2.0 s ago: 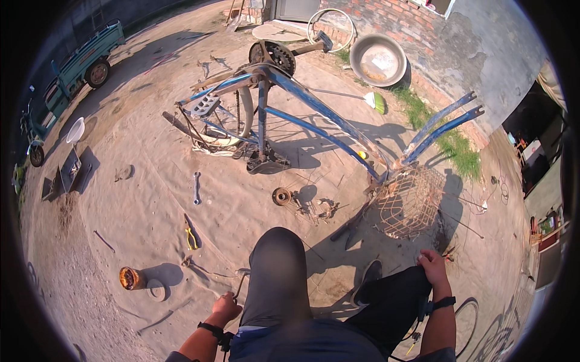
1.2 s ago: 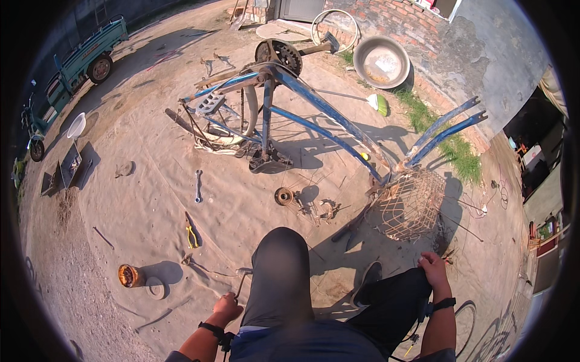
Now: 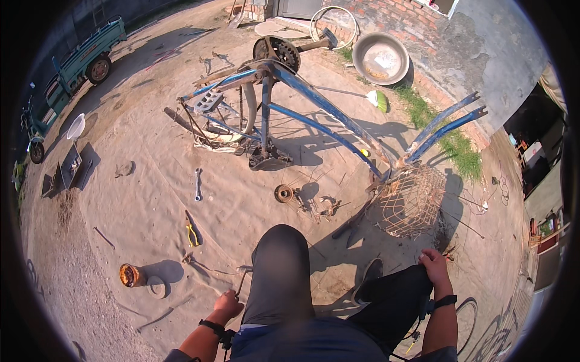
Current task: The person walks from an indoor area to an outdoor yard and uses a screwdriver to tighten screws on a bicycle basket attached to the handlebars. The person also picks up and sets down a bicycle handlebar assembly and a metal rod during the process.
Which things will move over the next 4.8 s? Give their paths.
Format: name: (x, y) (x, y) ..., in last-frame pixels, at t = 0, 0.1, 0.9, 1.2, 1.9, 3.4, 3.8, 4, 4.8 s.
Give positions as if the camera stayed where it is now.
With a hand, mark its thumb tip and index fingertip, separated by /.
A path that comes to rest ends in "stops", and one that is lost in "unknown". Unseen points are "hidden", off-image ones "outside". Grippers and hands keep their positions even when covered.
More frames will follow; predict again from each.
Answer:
blue bicycle frame with basket: (316, 118) (316, 118) (316, 118) (316, 118) (316, 118) (316, 118) (324, 174) (317, 177) (331, 142)
metal-handled hammer: (241, 281) (241, 282) (241, 282) (242, 277) hidden hidden hidden (265, 253) (265, 253)
left hand: (240, 303)/(234, 296) (240, 303)/(234, 296) (239, 304)/(234, 296) (235, 297)/(229, 286) (232, 301)/(223, 294) (274, 143)/(266, 140) (290, 95)/(291, 100) (291, 98)/(290, 104) (305, 93)/(296, 101)
right hand: (421, 257)/(422, 252) (421, 257)/(422, 252) (421, 257)/(422, 253) (420, 258)/(421, 253) (415, 257)/(417, 252) (465, 121)/(464, 119) (464, 114)/(457, 126) (460, 120)/(456, 130) (432, 62)/(431, 71)

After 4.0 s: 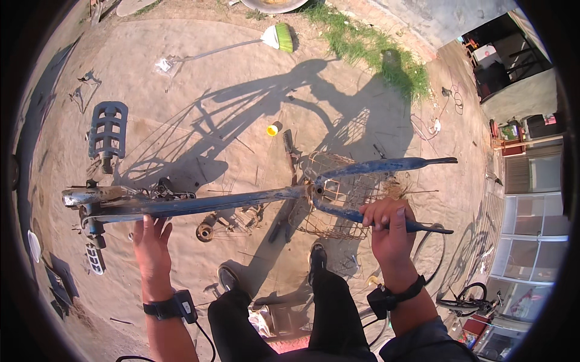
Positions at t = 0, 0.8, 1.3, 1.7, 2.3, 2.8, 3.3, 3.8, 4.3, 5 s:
blue bicycle frame with basket: (227, 203) (223, 157) (212, 122) (218, 113) (233, 101) (232, 100) (221, 94) (213, 94) stops
left hand: (143, 215)/(148, 207) (152, 188)/(152, 184) (264, 270)/(250, 263) (276, 261)/(262, 249) (291, 234)/(283, 232) (291, 230)/(283, 230) (288, 226)/(279, 225) (281, 219)/(272, 218) (260, 197)/(252, 193) (228, 184)/(224, 187)
right hand: (398, 207)/(386, 221) (357, 40)/(352, 65) outside/(295, 1) (284, 8)/(283, 12) (284, 20)/(277, 17) (282, 21)/(281, 13) (338, 118)/(335, 91) (365, 150)/(364, 130) (371, 171)/(370, 156) (353, 186)/(351, 173)

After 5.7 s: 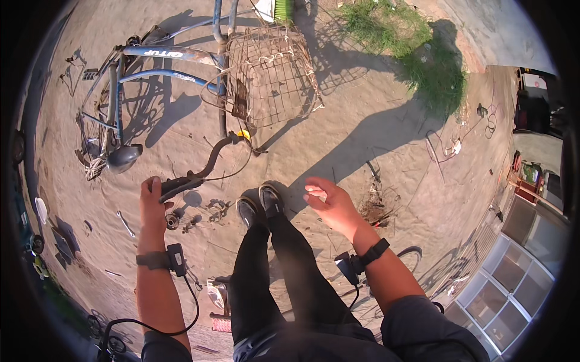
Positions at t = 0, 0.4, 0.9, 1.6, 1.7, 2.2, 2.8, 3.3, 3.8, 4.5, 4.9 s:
blue bicycle frame with basket: (181, 65) (179, 68) (194, 66) (194, 67) (188, 63) (167, 65) stops
left hand: (155, 179)/(159, 179) (162, 178)/(164, 177) (174, 183)/(169, 179) (171, 174)/(165, 176) (170, 171)/(165, 171) (235, 284)/(228, 281) (273, 325)/(270, 322) (263, 342)/(260, 339) (269, 346)/(265, 343) (261, 335)/(251, 328) (299, 317)/(288, 310)
right hand: (306, 198)/(308, 182) (274, 182)/(276, 166) (249, 121)/(260, 103) (253, 107)/(259, 101) (259, 106)/(262, 101) (276, 167)/(278, 145) (278, 223)/(277, 200) (238, 292)/(234, 273) (232, 293)/(230, 276) (297, 285)/(298, 275) (327, 275)/(322, 269)

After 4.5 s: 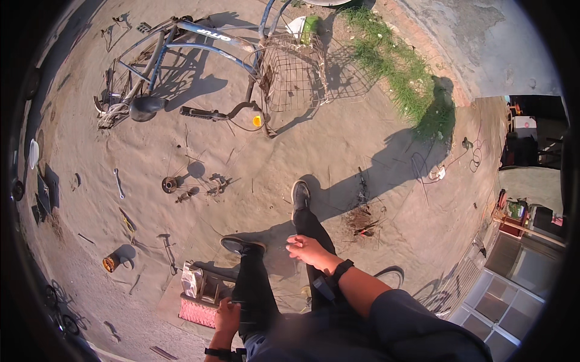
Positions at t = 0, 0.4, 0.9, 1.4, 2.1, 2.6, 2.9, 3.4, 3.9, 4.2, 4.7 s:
left hand: (239, 305)/(229, 299) (285, 280)/(274, 274) (293, 273)/(281, 268) (297, 264)/(285, 259) (249, 231)/(243, 223) (316, 223)/(299, 208) (378, 215)/(370, 197) (438, 204)/(431, 191) (478, 177)/(473, 169) (486, 165)/(482, 158) (495, 143)/(492, 138)
right hand: (287, 247)/(287, 241) (317, 240)/(311, 238) (322, 236)/(312, 235) (325, 230)/(313, 231) (378, 252)/(372, 252) (365, 294)/(359, 293) (384, 300)/(378, 299) (437, 286)/(433, 285) (469, 249)/(465, 250) (474, 233)/(471, 234) (498, 193)/(496, 193)

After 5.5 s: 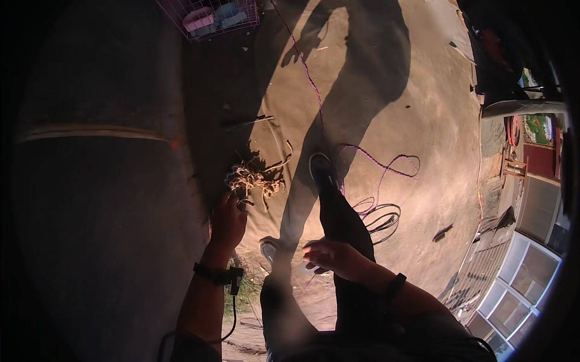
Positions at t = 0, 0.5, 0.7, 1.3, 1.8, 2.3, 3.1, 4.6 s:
long screwdriver: (246, 121) (246, 121) (248, 124) (239, 151) (283, 308) (375, 306) (331, 334) outside
left hand: (242, 214)/(234, 201) (243, 147)/(238, 140) (239, 144)/(237, 138) (252, 166)/(252, 164) (296, 316)/(295, 302) outside outside outside
right hand: (312, 259)/(305, 253) (349, 168)/(336, 171) (355, 147)/(344, 156) (325, 199)/(316, 193) (304, 322)/(302, 303) (391, 311)/(393, 300) (352, 340)/(350, 333) outside

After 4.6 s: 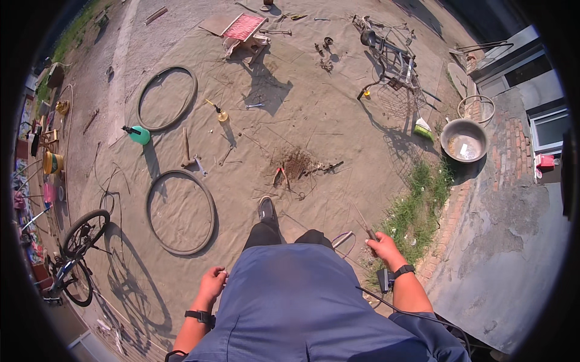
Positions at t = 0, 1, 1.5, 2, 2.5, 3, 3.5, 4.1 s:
long screwdriver: (368, 229) (353, 103) (314, 108) (309, 107) (313, 102) (319, 94) (326, 93) (323, 90)
small silver wrench: (256, 106) (256, 106) (256, 106) (256, 106) (255, 112) (254, 118) (251, 119) (271, 108)
left hand: (225, 273)/(224, 269) (237, 140)/(233, 146) (236, 106)/(231, 110) (243, 110)/(240, 109) (251, 118)/(250, 115) (248, 120)/(247, 119) (246, 122)/(245, 120) (267, 111)/(266, 112)
right hand: (366, 241)/(369, 242) (358, 112)/(361, 117) (322, 117)/(326, 120) (310, 107)/(314, 111) (313, 99)/(314, 103) (320, 93)/(321, 98) (326, 92)/(328, 98) (322, 88)/(324, 95)

